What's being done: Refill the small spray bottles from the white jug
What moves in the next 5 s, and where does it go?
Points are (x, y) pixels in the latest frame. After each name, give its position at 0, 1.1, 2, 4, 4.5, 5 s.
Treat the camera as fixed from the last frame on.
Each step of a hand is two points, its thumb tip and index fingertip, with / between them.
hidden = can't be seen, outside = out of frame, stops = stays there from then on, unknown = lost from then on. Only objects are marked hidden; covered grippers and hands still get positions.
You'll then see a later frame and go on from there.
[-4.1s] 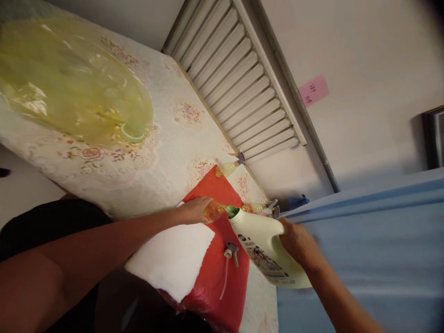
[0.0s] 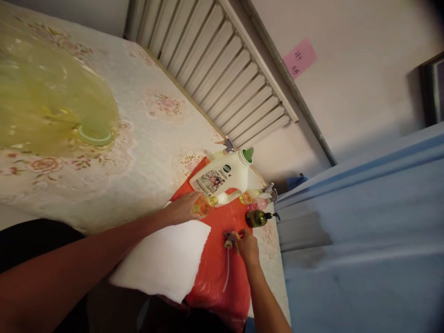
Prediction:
clear yellow spray bottle: hidden (202, 205) (204, 207) (208, 220) (207, 222) (205, 223)
grey trigger spray head with tube: (231, 240) (270, 210) (223, 199) (235, 216) (232, 217) (233, 220)
right hand: (235, 230)/(238, 233) (261, 215)/(266, 208) (217, 204)/(221, 196) (229, 219)/(235, 211) (224, 223)/(229, 214) unknown

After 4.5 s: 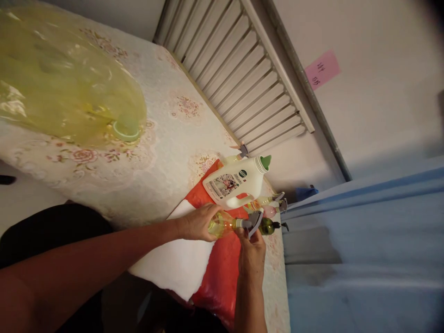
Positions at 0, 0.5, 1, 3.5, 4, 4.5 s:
clear yellow spray bottle: (220, 224) (219, 225) (221, 228) (240, 261) stops
grey trigger spray head with tube: (253, 222) (252, 225) (252, 228) (260, 257) stops
left hand: (215, 237)/(225, 214) (215, 238)/(225, 215) (216, 240)/(228, 216) (241, 273)/(249, 252) (242, 263)/(242, 253) (244, 275)/(249, 255)

